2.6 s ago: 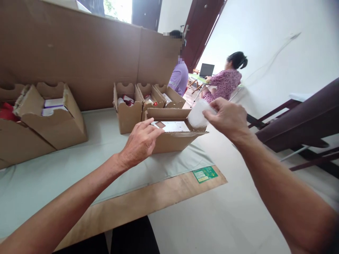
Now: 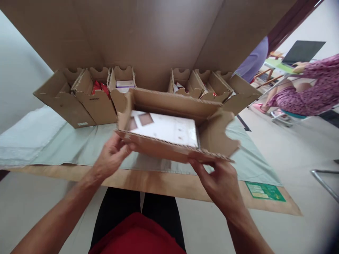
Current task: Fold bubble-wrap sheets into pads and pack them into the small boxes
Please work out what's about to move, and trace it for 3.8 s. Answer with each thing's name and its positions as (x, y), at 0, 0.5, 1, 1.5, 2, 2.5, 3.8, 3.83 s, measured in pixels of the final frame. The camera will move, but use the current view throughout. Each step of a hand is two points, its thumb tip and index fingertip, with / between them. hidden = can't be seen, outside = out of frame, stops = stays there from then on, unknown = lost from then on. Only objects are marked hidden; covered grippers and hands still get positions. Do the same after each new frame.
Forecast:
cardboard box with white carton: (174, 131) (158, 127) (163, 117) (165, 113) (156, 105) (157, 96) (154, 92) (154, 92)
left hand: (132, 142)/(132, 133) (136, 123)/(127, 110) (155, 146)/(150, 123) (153, 141)/(152, 124) (147, 131)/(143, 116) (148, 115)/(148, 104) (134, 146)/(136, 135) (131, 143)/(133, 133)
right hand: (187, 157)/(185, 156) (173, 177)/(175, 159) (170, 142)/(172, 135) (170, 144)/(172, 135) (161, 134)/(165, 117) (161, 134)/(163, 121) (129, 92)/(126, 89) (130, 93)/(127, 92)

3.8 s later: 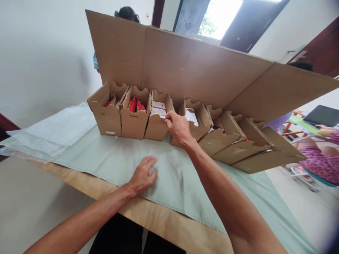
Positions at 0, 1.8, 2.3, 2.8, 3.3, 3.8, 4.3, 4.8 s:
cardboard box with purple-and-white packs: (158, 116) hidden hidden (221, 161) (226, 164) stops
bubble-wrap sheet: hidden hidden hidden (106, 166) (172, 206) (171, 207) (167, 207) (162, 205)
left hand: (154, 170)/(158, 159) (122, 165)/(126, 160) (61, 140)/(66, 138) (127, 168)/(129, 169) (184, 199)/(184, 184) (156, 218)/(159, 209) (134, 237)/(150, 216) (123, 198)/(139, 196)

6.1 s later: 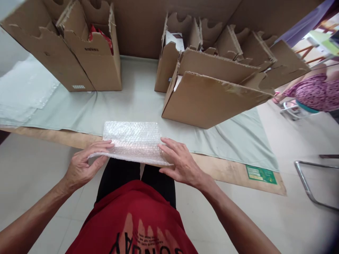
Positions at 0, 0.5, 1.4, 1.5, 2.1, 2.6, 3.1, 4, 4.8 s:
bubble-wrap sheet: (132, 143) (132, 134) (129, 130) (131, 131) (131, 135) (135, 137) (161, 147) (215, 80) (224, 81)
left hand: (107, 155)/(110, 155) (111, 135)/(109, 134) (112, 136)/(108, 117) (122, 139)/(128, 128) (112, 131)/(115, 119) (114, 131)/(111, 131) (130, 131)/(128, 133) (187, 70)/(191, 71) (230, 68)/(208, 77)
right hand: (160, 167)/(156, 146) (158, 140)/(156, 133) (154, 132)/(151, 128) (145, 137)/(140, 129) (161, 132)/(157, 127) (157, 134)/(155, 132) (186, 144)/(183, 139) (256, 84)/(250, 82) (254, 78)/(254, 92)

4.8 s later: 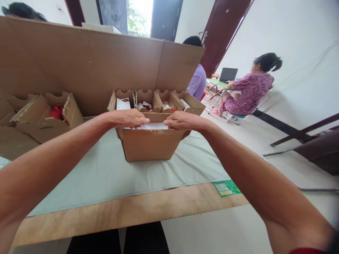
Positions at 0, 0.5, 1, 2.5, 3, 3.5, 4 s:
cardboard box with purple-and-white packs: (153, 138) (152, 136) (99, 173) (95, 129) (99, 115) (97, 111) (97, 111)
bubble-wrap sheet: (153, 126) (149, 125) (96, 166) (91, 120) (97, 105) (97, 103) (97, 103)
left hand: (148, 121)/(140, 128) (132, 142)/(126, 127) (65, 195)/(56, 173) unknown
right hand: (167, 122)/(172, 130) (168, 141)/(171, 131) (133, 173)/(138, 155) (112, 154)/(114, 136) (114, 157)/(113, 142) (114, 156)/(111, 145) (70, 128)/(68, 111)

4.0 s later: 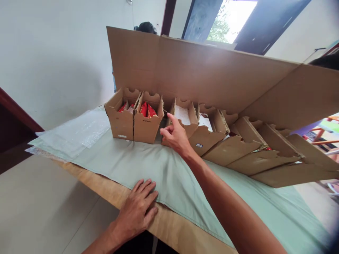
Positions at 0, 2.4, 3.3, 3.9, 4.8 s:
cardboard box with red packets: (148, 118) hidden (235, 171) (245, 172) (250, 177)
bubble-wrap sheet: hidden hidden (129, 167) (157, 191) (167, 203)
left hand: (151, 206)/(159, 195) (82, 152)/(86, 144) (148, 176)/(146, 181) (159, 212)/(160, 194) (141, 194)/(133, 197)

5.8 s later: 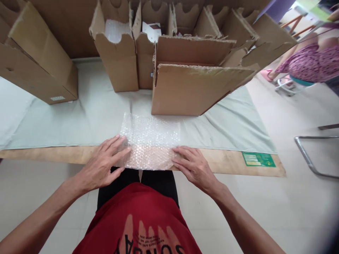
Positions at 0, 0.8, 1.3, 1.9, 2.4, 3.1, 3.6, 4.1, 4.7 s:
bubble-wrap sheet: (150, 142) (153, 144) (165, 140) (162, 138) (163, 138) (162, 139) (169, 159) (167, 154) (166, 143)
left hand: (121, 164)/(132, 149) (116, 162)/(120, 137) (137, 138)/(135, 143) (136, 136)/(132, 143) (136, 137)/(132, 139) (156, 156)/(162, 143) (152, 162)/(164, 154) (155, 168)/(163, 165) (153, 149)/(153, 137)
right hand: (175, 162)/(169, 161) (189, 164)/(185, 167) (207, 167)/(195, 137) (187, 145)/(188, 132) (189, 146)/(190, 133) (184, 140)/(184, 139) (178, 180)/(185, 164) (196, 186)/(208, 161) (170, 147)/(176, 130)

